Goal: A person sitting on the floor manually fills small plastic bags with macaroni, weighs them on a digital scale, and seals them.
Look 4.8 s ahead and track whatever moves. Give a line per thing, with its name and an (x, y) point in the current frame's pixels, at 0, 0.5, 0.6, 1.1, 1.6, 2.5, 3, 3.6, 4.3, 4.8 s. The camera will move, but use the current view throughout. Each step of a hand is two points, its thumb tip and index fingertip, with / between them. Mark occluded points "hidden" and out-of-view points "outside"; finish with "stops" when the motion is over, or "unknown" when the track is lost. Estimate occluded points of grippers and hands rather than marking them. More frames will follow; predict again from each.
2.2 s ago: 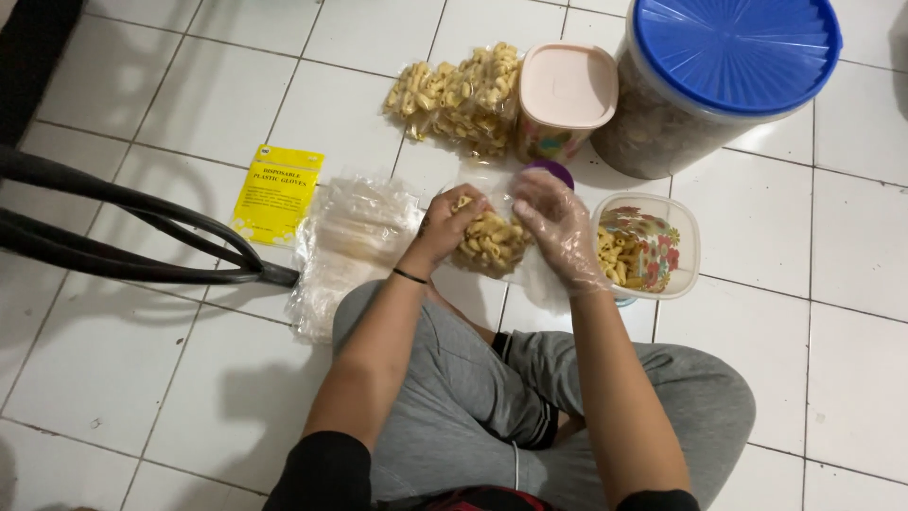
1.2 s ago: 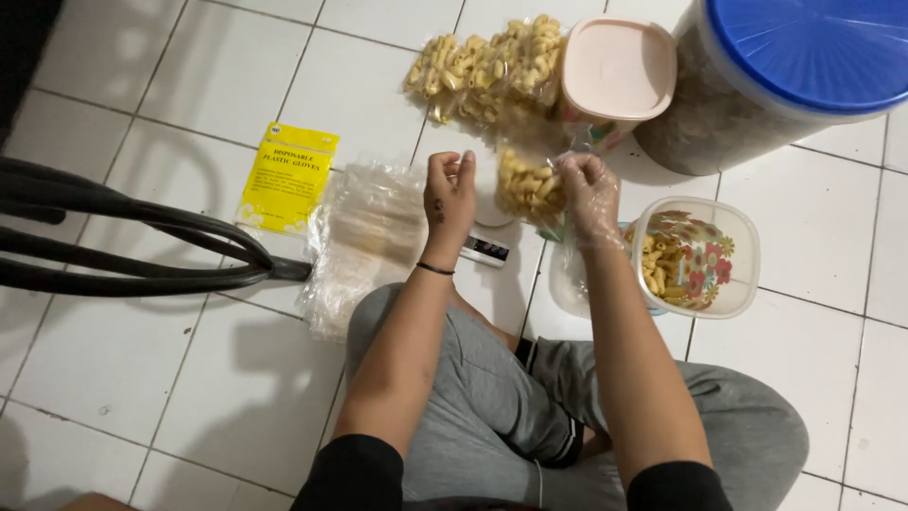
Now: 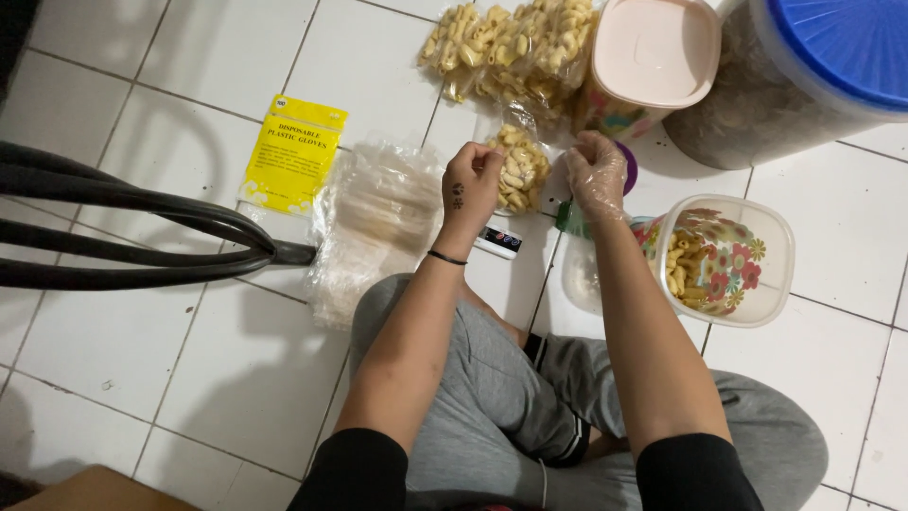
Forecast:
small clear plastic bag of macaroni: (519, 168) (518, 159) (518, 160) (514, 158) (509, 161) (613, 253) (695, 318) (695, 314) (595, 294) (535, 182)
left hand: (500, 153)/(499, 161) (505, 148)/(503, 157) (508, 149)/(506, 158) (511, 154)/(507, 161) (512, 158)/(507, 165) (590, 254)/(556, 167) (689, 304)/(678, 292) (682, 279)/(665, 281) (593, 261)/(592, 256) (472, 137)/(474, 144)
right hand: (570, 153)/(583, 135) (537, 136)/(562, 132) (533, 137)/(559, 135) (547, 143)/(559, 138) (532, 142)/(531, 130) (696, 235)/(685, 245) (769, 306)/(821, 279) (752, 319)/(808, 293) (662, 298)/(655, 298) (580, 172)/(572, 176)

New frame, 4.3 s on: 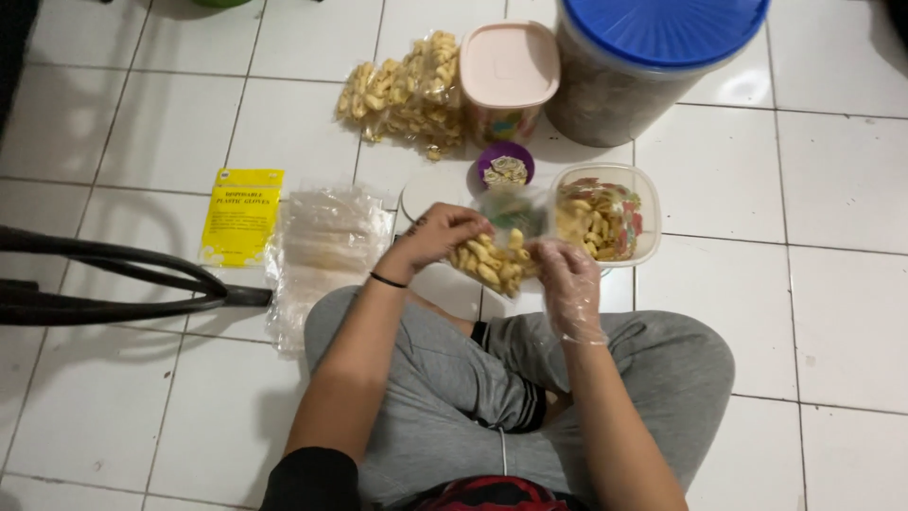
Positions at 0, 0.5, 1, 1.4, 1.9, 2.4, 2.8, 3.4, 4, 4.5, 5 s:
small clear plastic bag of macaroni: (497, 254) (447, 187) (433, 188) (433, 183) (441, 185) (436, 182) (440, 182) (439, 186) (537, 267) (582, 262) (588, 261)
left hand: (488, 228)/(492, 227) (392, 164)/(396, 170) (398, 173)/(405, 175) (401, 179)/(408, 180) (406, 191)/(412, 191) (413, 187)/(419, 188) (419, 180)/(424, 181) (412, 157)/(408, 165) (525, 269)/(524, 256) (585, 255)/(574, 246) (579, 238)/(568, 255)
right hand: (543, 242)/(541, 245) (474, 169)/(471, 174) (470, 175)/(472, 167) (493, 260)/(489, 252) (493, 272)/(490, 264) (479, 229)/(483, 216) (473, 158)/(495, 149) (474, 181)/(479, 189) (603, 231)/(609, 236) (601, 263)/(613, 246) (603, 256)/(607, 266)

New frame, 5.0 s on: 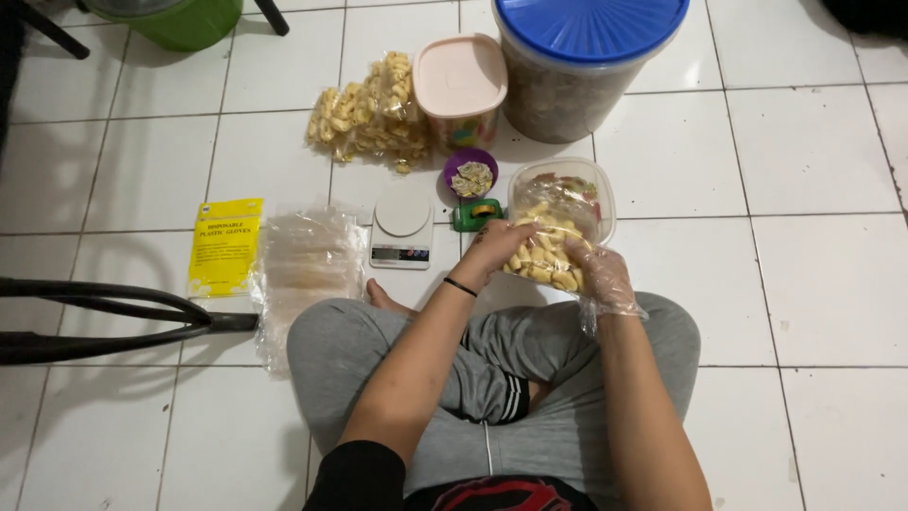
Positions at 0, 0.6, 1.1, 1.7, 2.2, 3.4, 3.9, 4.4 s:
small clear plastic bag of macaroni: (549, 250) (548, 255) (541, 253) (447, 243) (403, 225) (394, 207) (400, 203) (405, 208)
left hand: (537, 229)/(531, 247) (539, 221)/(536, 238) (528, 229)/(531, 222) (426, 219)/(433, 229) (357, 208)/(363, 210) (383, 212)/(386, 217) (387, 203)/(392, 206) (386, 203)/(390, 208)
right hand: (559, 242)/(568, 253) (570, 239)/(573, 252) (573, 243)/(569, 248) (491, 224)/(489, 222) (417, 203)/(419, 206) (451, 285)/(448, 277) (432, 183)/(438, 166) (432, 182)/(432, 177)

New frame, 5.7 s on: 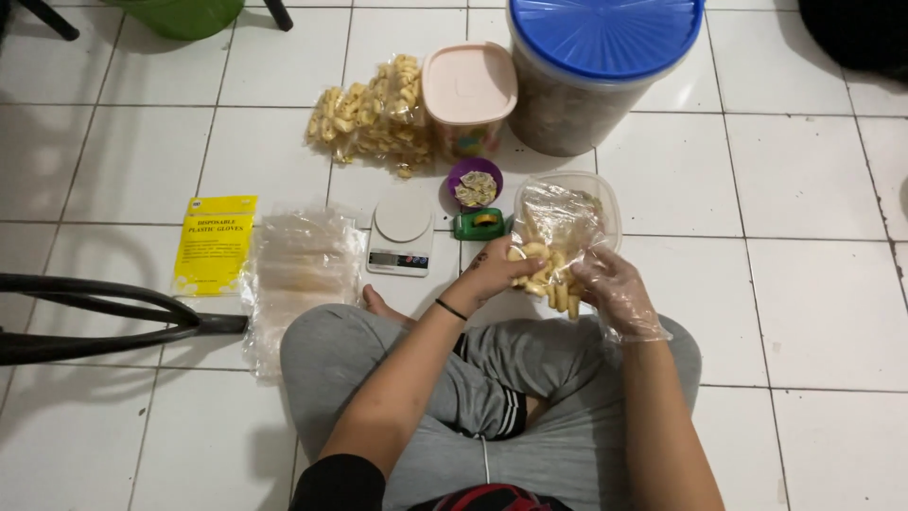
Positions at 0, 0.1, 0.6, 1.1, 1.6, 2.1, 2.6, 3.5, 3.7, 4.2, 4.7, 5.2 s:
small clear plastic bag of macaroni: (550, 261) (557, 265) (568, 263) (565, 271) (565, 275) (552, 274) (451, 257) (397, 211) (397, 213) (393, 209) (387, 200) (396, 209)
left hand: (548, 264)/(539, 246) (552, 258)/(544, 253) (559, 255)/(547, 250) (555, 243)/(548, 255) (546, 243)/(548, 251) (537, 252)/(534, 265) (429, 238)/(435, 234) (381, 209)/(387, 207) (386, 210)/(392, 209) (397, 216)/(402, 214) (411, 212)/(416, 212) (402, 208)/(402, 204)
right hand: (578, 264)/(591, 247) (582, 272)/(595, 249) (586, 269)/(599, 256) (592, 267)/(592, 270) (598, 270)/(598, 271) (589, 271)/(592, 272) (486, 241)/(487, 235) (451, 247)/(452, 232) (468, 295)/(464, 284) (460, 293)/(456, 279) (444, 201)/(440, 183) (436, 199)/(424, 195)

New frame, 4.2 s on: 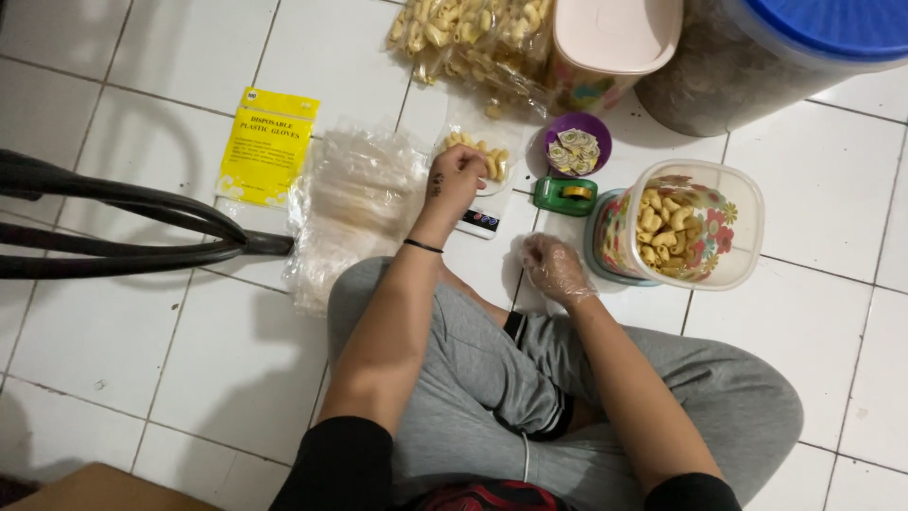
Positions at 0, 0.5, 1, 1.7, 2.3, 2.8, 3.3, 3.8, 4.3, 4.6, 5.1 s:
small clear plastic bag of macaroni: (480, 152) (473, 139) (481, 152) (615, 268) (688, 256) (679, 270) (677, 283) (666, 303) (650, 292) (592, 260) (499, 174)
left hand: (482, 162)/(487, 160) (499, 160)/(504, 161) (489, 153)/(489, 147) (573, 273)/(592, 237) (669, 265)/(664, 240) (676, 251)/(672, 241) (672, 272)/(676, 244) (666, 279)/(677, 242) (621, 275)/(633, 271) (556, 250)/(562, 237) (462, 140)/(460, 135)
right hand: (529, 262)/(527, 244) (535, 151)/(536, 126) (531, 149)/(516, 140) (689, 249)/(687, 243) (703, 296)/(750, 250) (710, 276)/(721, 258) (727, 268)/(717, 272) (741, 265)/(734, 268) (731, 266)/(718, 271) (659, 241)/(657, 243) (538, 148)/(538, 151)

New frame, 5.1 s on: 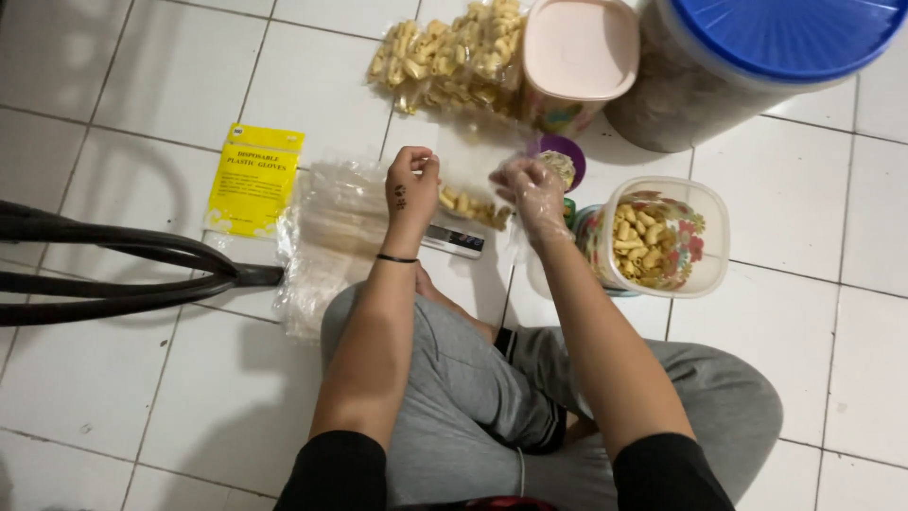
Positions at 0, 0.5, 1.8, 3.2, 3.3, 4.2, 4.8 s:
small clear plastic bag of macaroni: (472, 193) (472, 174) (474, 173) (495, 229) (504, 234) (544, 263) (535, 256)
left hand: (435, 162)/(433, 156) (433, 153)/(437, 150) (489, 216)/(485, 213) (505, 218)/(505, 241) (517, 224)/(512, 245) (561, 256)/(536, 286) (563, 263)/(544, 289)
right hand: (508, 167)/(508, 169) (530, 182)/(551, 164) (521, 150)/(544, 138) (576, 250)/(586, 236) (542, 273)/(553, 252) (531, 291)/(539, 282) (538, 294)/(542, 287)

